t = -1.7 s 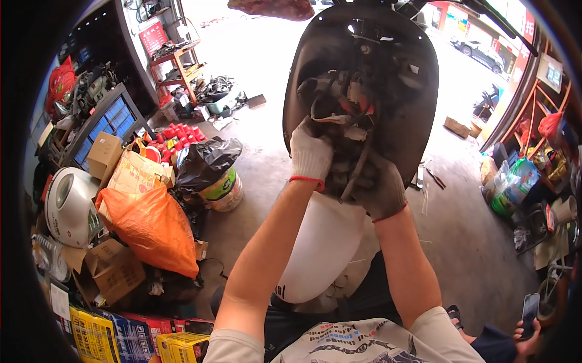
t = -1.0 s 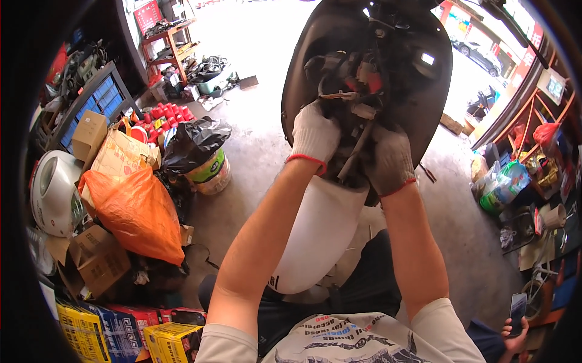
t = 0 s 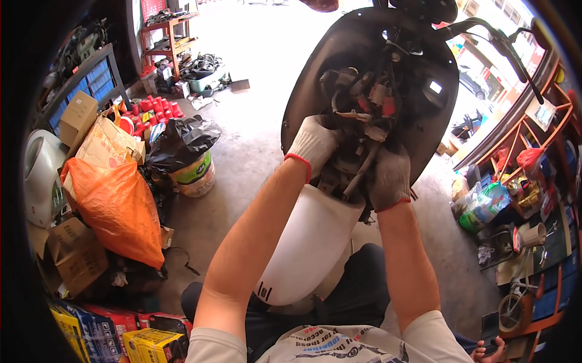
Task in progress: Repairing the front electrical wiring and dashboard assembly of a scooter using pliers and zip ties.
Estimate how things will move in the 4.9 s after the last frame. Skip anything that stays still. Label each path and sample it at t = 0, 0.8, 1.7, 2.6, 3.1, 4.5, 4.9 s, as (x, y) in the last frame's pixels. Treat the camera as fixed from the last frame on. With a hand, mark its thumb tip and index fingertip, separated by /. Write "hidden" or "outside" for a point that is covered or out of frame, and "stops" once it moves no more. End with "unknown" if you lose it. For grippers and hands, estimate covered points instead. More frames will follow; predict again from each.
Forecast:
left hand: (352, 130)/(353, 127) (354, 131)/(357, 127) (344, 131)/(346, 128) (333, 135)/(343, 128) (339, 137)/(350, 125) (346, 132)/(351, 124) (344, 134)/(349, 128)
right hand: (369, 147)/(367, 135) (380, 135)/(375, 124) (376, 135)/(372, 125) (375, 132)/(377, 129) (368, 142)/(373, 131) (365, 143)/(370, 136) (360, 141)/(362, 134)

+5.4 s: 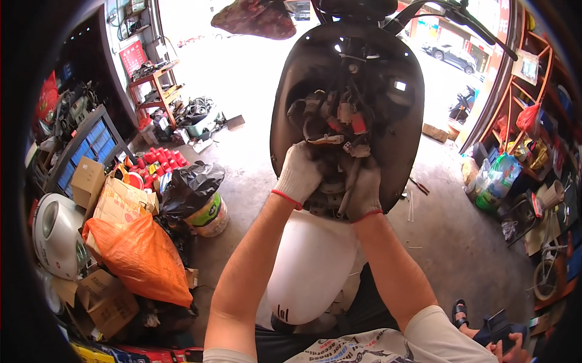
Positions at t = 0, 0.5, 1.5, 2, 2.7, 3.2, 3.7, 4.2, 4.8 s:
left hand: (332, 160)/(338, 147) (330, 153)/(330, 148) (337, 164)/(329, 159) (318, 152)/(323, 139) (318, 150)/(320, 146) (330, 155)/(331, 148) (336, 159)/(331, 148) (338, 144)/(333, 135) (351, 144)/(338, 138)
right hand: (347, 151)/(343, 142) (352, 155)/(349, 147) (338, 213)/(340, 201) (336, 216)/(353, 191) (362, 196)/(365, 167) (359, 184)/(362, 162) (347, 192)/(357, 169) (336, 194)/(351, 176) (324, 199)/(334, 172)

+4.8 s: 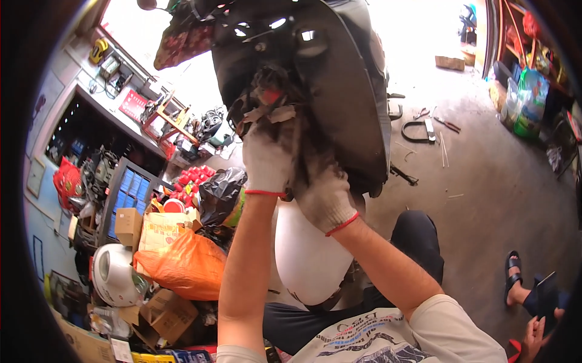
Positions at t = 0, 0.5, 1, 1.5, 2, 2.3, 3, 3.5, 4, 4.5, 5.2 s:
left hand: (293, 121)/(284, 119) (280, 128)/(280, 126) (286, 135)/(277, 124) (287, 139)/(279, 129) (291, 138)/(275, 130) (291, 135)/(280, 126) (291, 138)/(279, 125) (284, 137)/(279, 130) (279, 138)/(276, 132) stops
right hand: (299, 180)/(302, 150) (288, 173)/(297, 138) (290, 175)/(295, 147) (296, 168)/(307, 141) (287, 175)/(303, 144) (289, 175)/(302, 145) (295, 171)/(312, 142) (283, 164)/(303, 136) (281, 164)/(297, 133) (273, 174)/(288, 152) (278, 169)/(294, 138)

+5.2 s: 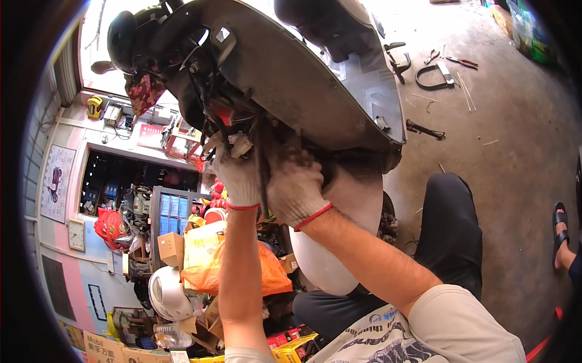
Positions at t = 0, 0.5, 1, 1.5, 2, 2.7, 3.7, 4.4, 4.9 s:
left hand: (257, 140)/(248, 138) (251, 138)/(244, 129) (249, 131)/(237, 128) (255, 131)/(240, 122) (253, 131)/(241, 128) (257, 130)/(245, 126) (250, 139)/(249, 133) (242, 156)/(239, 144) (244, 151)/(238, 135)
right hand: (266, 174)/(274, 136) (268, 167)/(273, 125) (274, 168)/(275, 128) (269, 165)/(271, 132) (266, 168)/(273, 133) (269, 165)/(277, 132) (275, 159)/(278, 130) (294, 170)/(284, 137) (264, 165)/(259, 140)

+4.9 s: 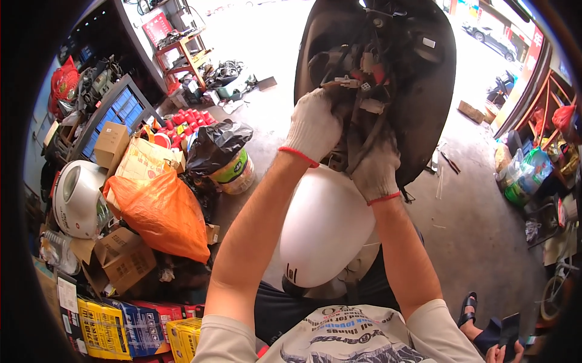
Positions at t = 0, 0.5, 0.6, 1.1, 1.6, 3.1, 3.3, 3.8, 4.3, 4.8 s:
red-handled cutting pliers: hidden hidden hidden hidden hidden hidden hidden (454, 228) (392, 186) (389, 166)
left hand: (343, 106)/(344, 90) (346, 105)/(349, 90) (345, 105)/(350, 88) (341, 105)/(335, 96) (341, 124)/(326, 92) (351, 126)/(340, 94) (341, 107)/(324, 89) (352, 113)/(347, 105) (347, 119)/(346, 110) (347, 122)/(345, 112)
right hand: (353, 130)/(364, 110) (345, 140)/(362, 123) (348, 141)/(358, 123) (377, 181)/(377, 159) (412, 275)/(413, 275) (386, 276)/(385, 276) (387, 276)/(386, 275) (459, 225)/(456, 218) (394, 188)/(385, 176) (387, 150)/(382, 139)

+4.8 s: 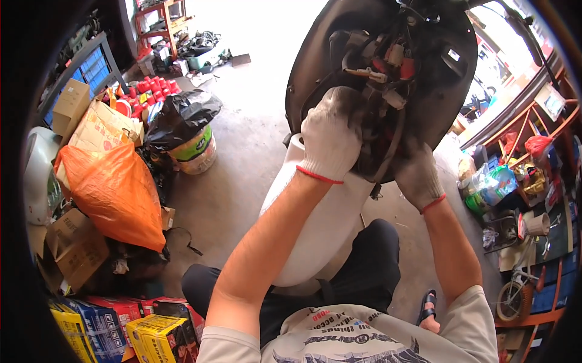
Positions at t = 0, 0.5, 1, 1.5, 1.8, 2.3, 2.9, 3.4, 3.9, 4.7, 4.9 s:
red-handled cutting pliers: (390, 163) (388, 142) (387, 122) (389, 118) hidden hidden hidden hidden hidden hidden hidden
left hand: (357, 110)/(357, 99) (349, 105)/(349, 96) (353, 102)/(348, 97) (354, 105)/(351, 98) (356, 108)/(355, 102) (356, 109)/(354, 104) (356, 107)/(354, 103) (357, 110)/(356, 105) (358, 111)/(355, 105) (347, 109)/(341, 96) (350, 111)/(349, 103)
right hand: (392, 147)/(386, 134) (398, 128)/(392, 123) (399, 126)/(389, 124) (396, 129)/(387, 122) (396, 129)/(388, 122) (393, 130)/(389, 126) (391, 136)/(385, 129) (395, 126)/(381, 105) (389, 110)/(381, 112) (388, 117)/(379, 115) (396, 131)/(387, 126)

